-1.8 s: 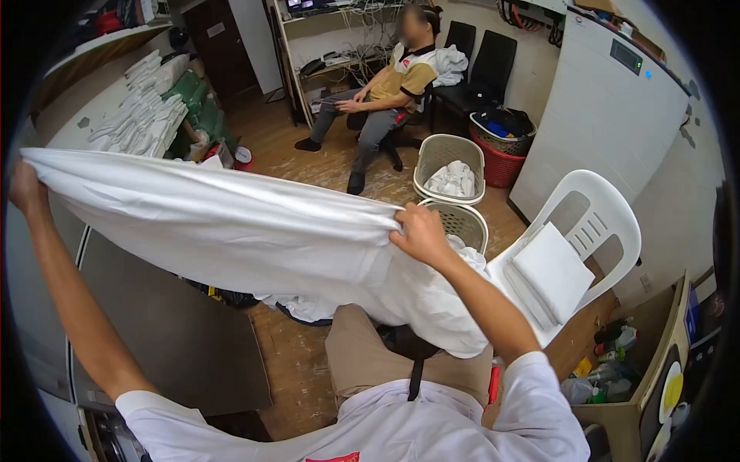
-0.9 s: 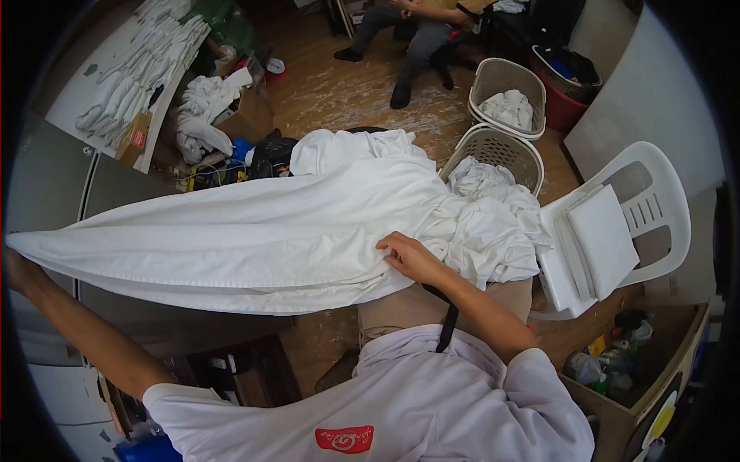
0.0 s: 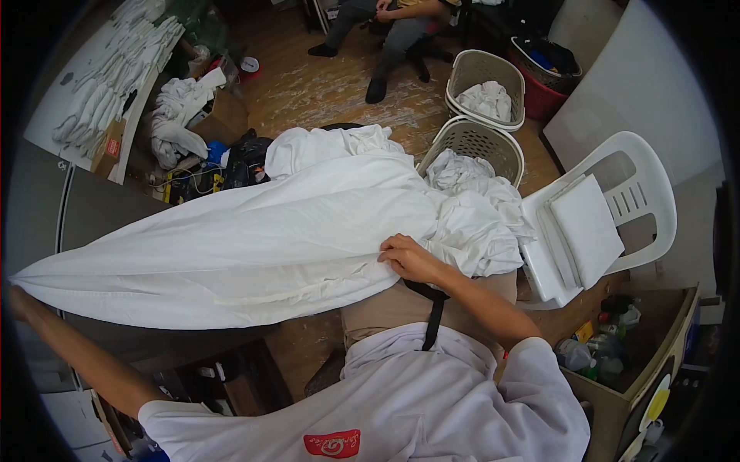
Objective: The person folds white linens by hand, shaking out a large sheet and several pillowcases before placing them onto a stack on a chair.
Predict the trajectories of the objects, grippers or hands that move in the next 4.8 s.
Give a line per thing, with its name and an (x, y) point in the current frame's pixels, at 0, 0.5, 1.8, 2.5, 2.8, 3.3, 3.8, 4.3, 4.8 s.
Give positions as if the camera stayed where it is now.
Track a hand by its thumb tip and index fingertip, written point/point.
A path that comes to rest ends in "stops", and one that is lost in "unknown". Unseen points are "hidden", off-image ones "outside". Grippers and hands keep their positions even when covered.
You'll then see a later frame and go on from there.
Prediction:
large white sheet: (289, 248) (284, 239) (331, 131) (332, 174) (435, 175) (438, 180) (370, 143) (312, 169) (308, 168)
right hand: (390, 263)/(385, 261) (387, 264)/(387, 261) (607, 60)/(606, 62) (575, 27)/(567, 20) (467, 34)/(463, 27) (465, 75)/(452, 93) (526, 272)/(526, 256) (537, 317)/(548, 308) (522, 224)/(527, 224)

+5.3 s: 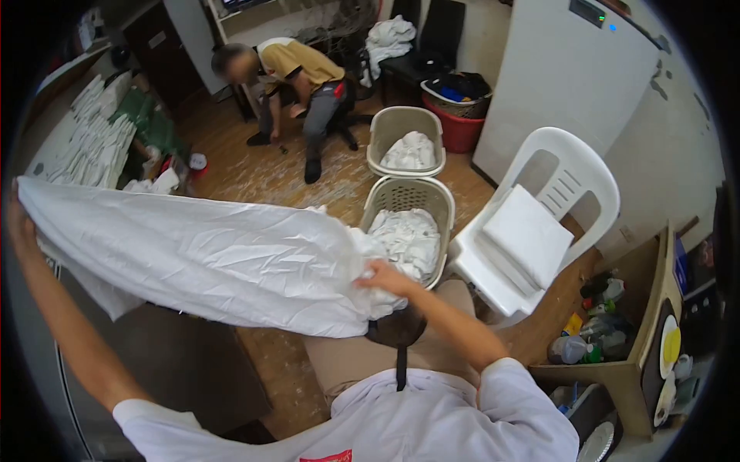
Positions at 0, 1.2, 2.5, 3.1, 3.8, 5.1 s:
large white sheet: (220, 260) (217, 305) (278, 77) (359, 164) (342, 234) (281, 331)
right hand: (357, 290)/(359, 285) (342, 337)/(344, 334) unknown

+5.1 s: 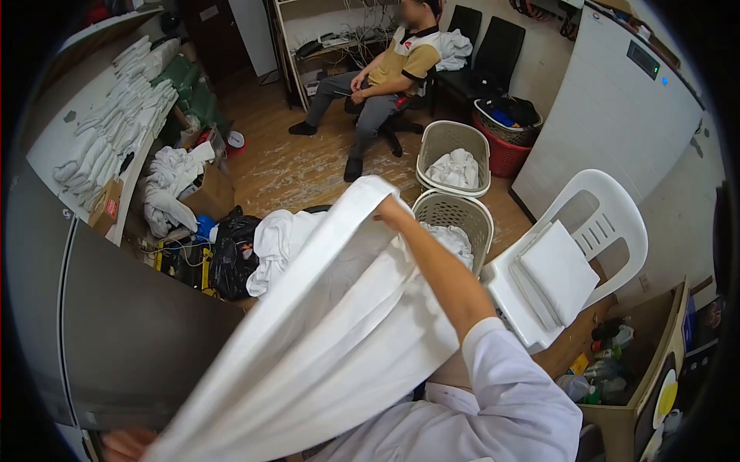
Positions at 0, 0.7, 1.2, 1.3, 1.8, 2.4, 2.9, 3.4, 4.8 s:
large white sheet: (330, 335) (333, 255) (365, 155) (344, 164) (350, 19) (293, 83) (269, 326) (371, 281) (404, 306)
left hand: outside/(123, 448) (63, 231)/(62, 229) (46, 180)/(50, 169) (100, 139)/(108, 135) unknown
right hand: (363, 192)/(363, 182) (563, 231)/(562, 220) (678, 139)/(676, 125) (613, 122)/(604, 112) unknown

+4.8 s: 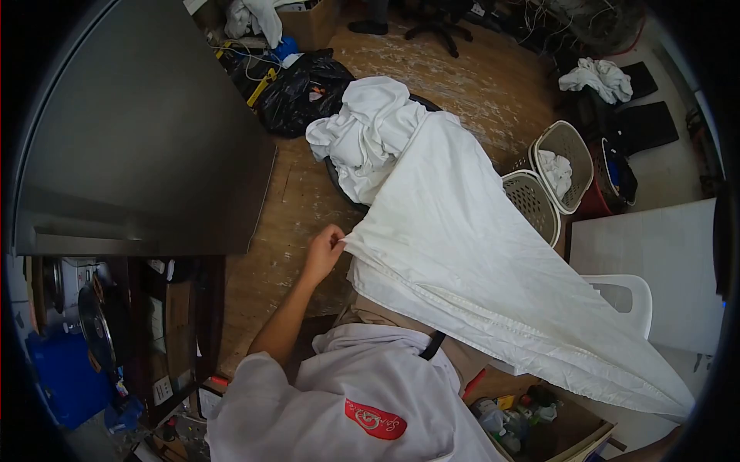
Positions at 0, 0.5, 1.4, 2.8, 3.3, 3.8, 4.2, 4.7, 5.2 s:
large white sheet: (468, 260) (465, 260) (468, 260) (466, 232) (507, 231) (671, 180) (684, 193) hidden (709, 299)
left hand: (345, 245)/(342, 239) (324, 264)/(315, 256) (333, 272)/(331, 257) (274, 209)/(282, 199) (282, 168)/(284, 154) unknown

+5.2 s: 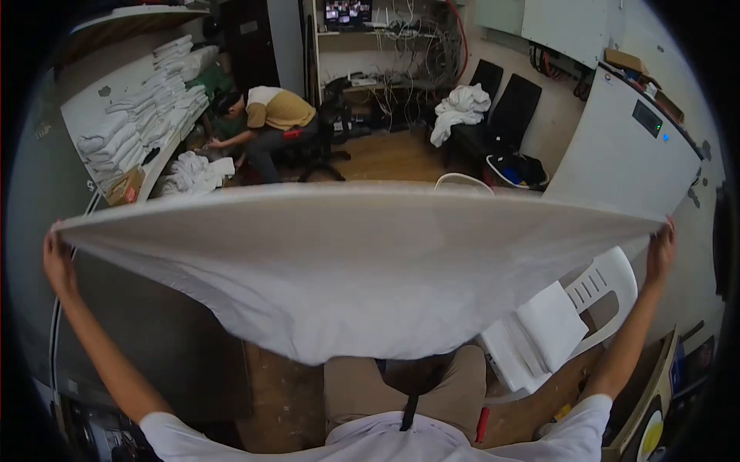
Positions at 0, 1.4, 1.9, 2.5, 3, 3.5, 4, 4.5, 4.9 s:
large white sheet: (370, 266) hidden (404, 287) (429, 174) (430, 155) (421, 411) (412, 385) (407, 386) (429, 290)

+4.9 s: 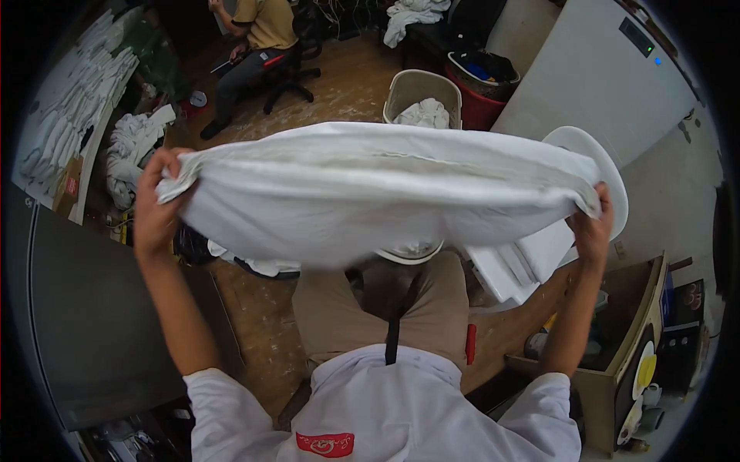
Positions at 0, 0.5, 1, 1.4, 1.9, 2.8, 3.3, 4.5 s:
large white sheet: (379, 191) (371, 295) (361, 298) (356, 292) (365, 297) (376, 286) (379, 294) (387, 226)
left hand: (201, 188)/(180, 183) (279, 363)/(275, 359) (266, 307)/(267, 315) (258, 276)/(255, 277) (280, 345)/(281, 348) (256, 330)/(247, 335) (276, 350)/(273, 348) (249, 207)/(253, 199)
right hand: (573, 199)/(584, 201) (492, 344)/(492, 342) (477, 337)/(478, 330) (474, 337)/(473, 327) (498, 338)/(504, 335) (509, 324)/(509, 318) (490, 350)/(490, 341) (553, 269)/(544, 269)

